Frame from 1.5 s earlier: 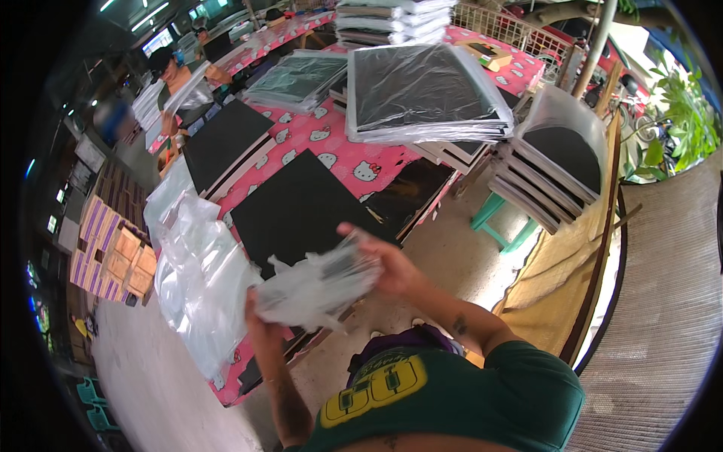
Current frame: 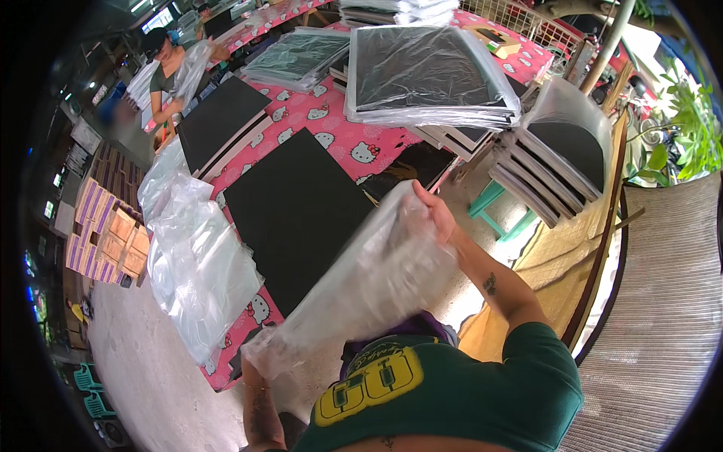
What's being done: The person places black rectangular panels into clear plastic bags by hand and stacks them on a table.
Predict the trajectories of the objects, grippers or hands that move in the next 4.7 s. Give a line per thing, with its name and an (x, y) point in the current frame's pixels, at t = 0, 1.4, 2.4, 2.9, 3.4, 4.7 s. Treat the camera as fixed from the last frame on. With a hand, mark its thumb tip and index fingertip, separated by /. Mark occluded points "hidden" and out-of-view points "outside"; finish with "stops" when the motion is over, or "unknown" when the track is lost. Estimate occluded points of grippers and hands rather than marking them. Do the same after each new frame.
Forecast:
black and white rectangular panel: (296, 215) (263, 246) (290, 94) (423, 59) (409, 70) (420, 73)
clear plastic bag: (356, 282) (305, 280) (293, 96) (423, 62) (409, 70) (420, 73)
clear plastic bag: hidden hidden hidden hidden (191, 261) (291, 238)
left hand: (254, 328)/(250, 310) (185, 320)/(190, 307) (240, 175)/(242, 168) (359, 98)/(366, 100) (204, 256)/(187, 254) (259, 215)/(260, 221)
right hand: (408, 205)/(400, 219) (455, 147)/(409, 122) (380, 113)/(381, 112) (502, 92)/(506, 87) (466, 104)/(467, 94) (309, 259)/(310, 260)

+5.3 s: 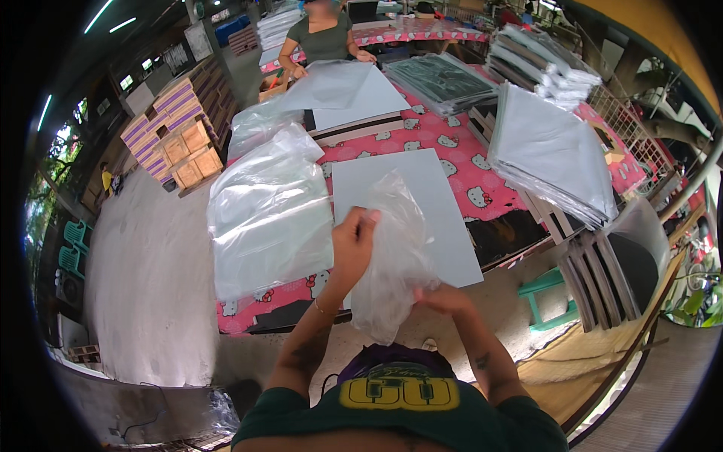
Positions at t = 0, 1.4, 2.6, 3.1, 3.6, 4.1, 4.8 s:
black and white rectangular panel: (407, 220) (407, 220) (406, 227) (408, 247) (399, 170) (403, 203) (538, 100)
clear plastic bag: (392, 258) (406, 266) (415, 313) (416, 310) (395, 113) (403, 194) (537, 103)
left hand: (376, 217)/(372, 223) (327, 214)/(343, 218) (349, 311)/(340, 299) (330, 303)/(329, 295) (293, 168)/(299, 160) (331, 198)/(329, 189) (473, 134)/(474, 140)
right hand: (411, 289)/(397, 282) (503, 285)/(493, 283) (481, 294)/(486, 275) (508, 284)/(503, 266) (509, 155)/(503, 147) (473, 189)/(473, 180) (592, 172)/(592, 171)

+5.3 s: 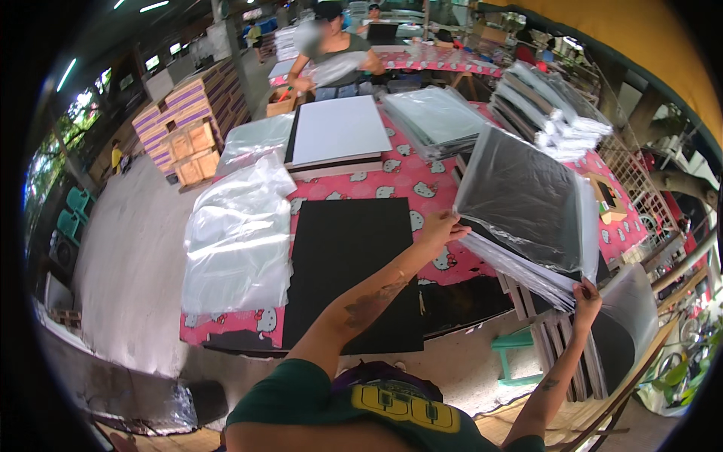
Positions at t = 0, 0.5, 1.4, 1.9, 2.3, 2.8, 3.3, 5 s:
clear plastic bag: hidden (237, 248) (245, 259) (309, 317) (317, 303) (311, 292) (371, 312) (363, 364)
clear plastic bag: hidden hidden hidden hidden hidden hidden (227, 251) (199, 311)
left hand: (456, 214)/(460, 216) (249, 277)/(244, 275) (286, 292)/(287, 281) (259, 221)/(260, 217) (264, 179)/(248, 172) (323, 302)/(324, 289) (167, 231)/(171, 235) (328, 335)/(330, 329)
right hand: (579, 288)/(587, 280) (512, 252)/(522, 241) (297, 285)/(295, 281) (387, 312)/(391, 307) (394, 291)/(379, 288) (348, 304)/(352, 296) (454, 316)/(441, 306) (411, 356)/(423, 352)

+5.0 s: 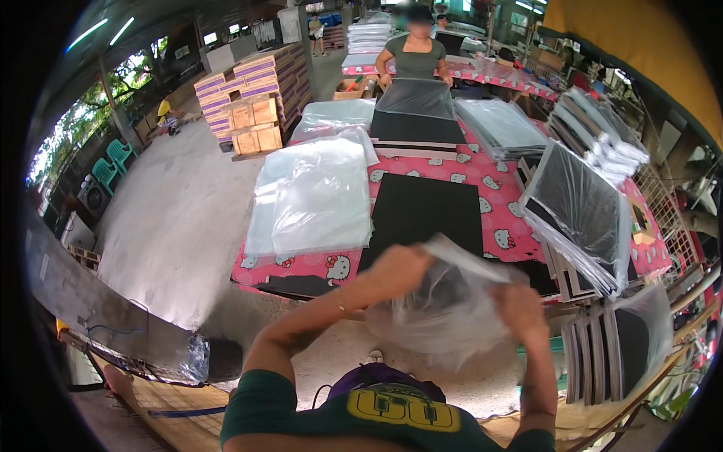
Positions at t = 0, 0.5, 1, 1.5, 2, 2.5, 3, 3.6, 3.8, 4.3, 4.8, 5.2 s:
black and white rectangular panel: (424, 232) (424, 232) (424, 232) (422, 244) (429, 259) (442, 206) (462, 184) (531, 158) (608, 179) (594, 213) (586, 211) (586, 211)
clear plastic bag: (446, 303) (463, 323) (376, 335) (412, 315) (422, 323) (457, 138) (466, 167) (531, 156) (608, 178) (594, 212) (586, 211) (586, 211)
clear plastic bag: (311, 198) (311, 198) (311, 198) (311, 198) (311, 198) (311, 198) (311, 198) (311, 198) (311, 198) (273, 254) (396, 211) (387, 229)
left hand: (421, 271)/(422, 267) (382, 315)/(383, 307) (322, 284)/(330, 290) (345, 298)/(342, 288) (350, 304)/(351, 294) (353, 144)/(356, 134) (373, 180)/(378, 181) (418, 200)/(416, 204) (353, 208)/(341, 199) (290, 258)/(283, 258) (425, 238)/(421, 235) (415, 195)/(400, 203)
right hand: (491, 295)/(497, 297) (534, 305)/(521, 301) (469, 369)/(459, 367) (479, 325)/(483, 309) (496, 332)/(499, 315) (551, 179)/(545, 172) (539, 223)/(535, 219) (563, 239)/(568, 239) (625, 251)/(627, 258) (628, 255)/(635, 256) (447, 248)/(446, 237) (443, 247)/(442, 245)

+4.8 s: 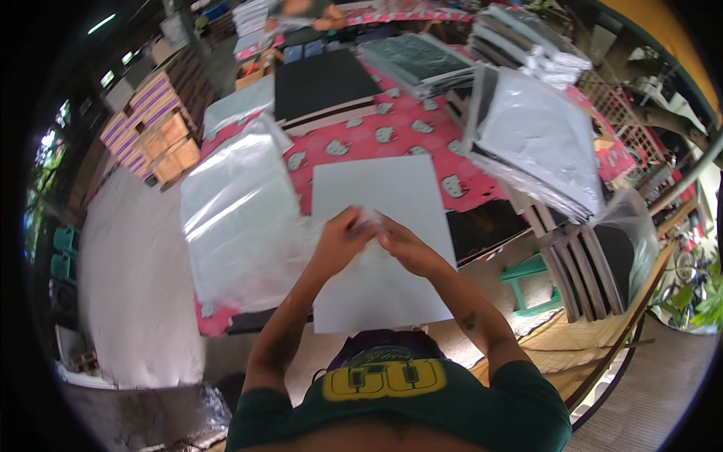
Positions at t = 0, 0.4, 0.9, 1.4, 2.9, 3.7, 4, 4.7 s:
clear plastic bag: (305, 249) (316, 268) (330, 236) (336, 240) (437, 341) (409, 330) (368, 317) (362, 334)
left hand: (362, 230)/(356, 228) (334, 182)/(321, 196) (322, 159)/(329, 165) (270, 181)/(257, 174) (410, 310)/(406, 298) (293, 263)/(312, 266) (265, 264)/(289, 247) (288, 307)/(304, 296)
right hand: (391, 234)/(386, 217) (386, 231)/(385, 224) (406, 210)/(385, 203) (401, 251)/(394, 242) (441, 337)/(435, 327) (530, 267)/(502, 255) (487, 274)/(468, 276) (460, 340)/(451, 339)

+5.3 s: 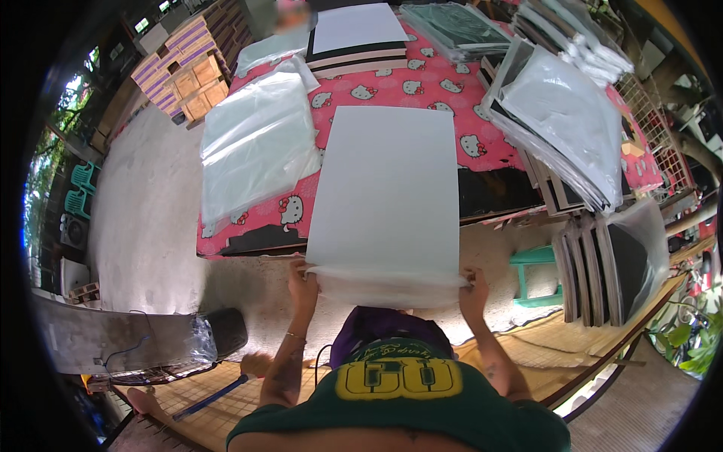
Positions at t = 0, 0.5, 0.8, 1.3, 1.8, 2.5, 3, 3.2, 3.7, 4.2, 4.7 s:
black and white rectangular panel: (387, 192) (400, 182) (405, 57) (407, 60) (409, 71) (511, 58) (569, 115) (570, 116) (553, 129) (558, 124) (527, 71)
clear plastic bag: (387, 286) (396, 221) (398, 25) (411, 25) (408, 68) (512, 57) (569, 115) (570, 116) (553, 129) (558, 124) (527, 71)
stack of bagged black panels: (554, 132) (554, 132) (554, 132) (554, 132) (554, 132) (554, 132) (554, 132) (554, 132) (566, 117) (573, 110) (540, 50)
left hand: (311, 272)/(306, 262) (241, 174)/(244, 161) (291, 80)/(292, 73) (280, 29)/(282, 19) (319, 96)/(325, 92) (414, 69)/(416, 65) (509, 89)/(507, 79) (515, 62)/(504, 51) (528, 63)/(509, 73) (522, 74)/(509, 75) (430, 61)/(428, 60)
right hand: (465, 288)/(464, 270) (575, 184)/(556, 154) (522, 86)/(512, 78) (518, 41)/(520, 35) (485, 111)/(484, 109) (571, 156)/(584, 153) (619, 191)/(622, 195) (635, 164)/(641, 172) (616, 123)/(606, 136) (613, 105)/(619, 106) (615, 71)/(623, 65)

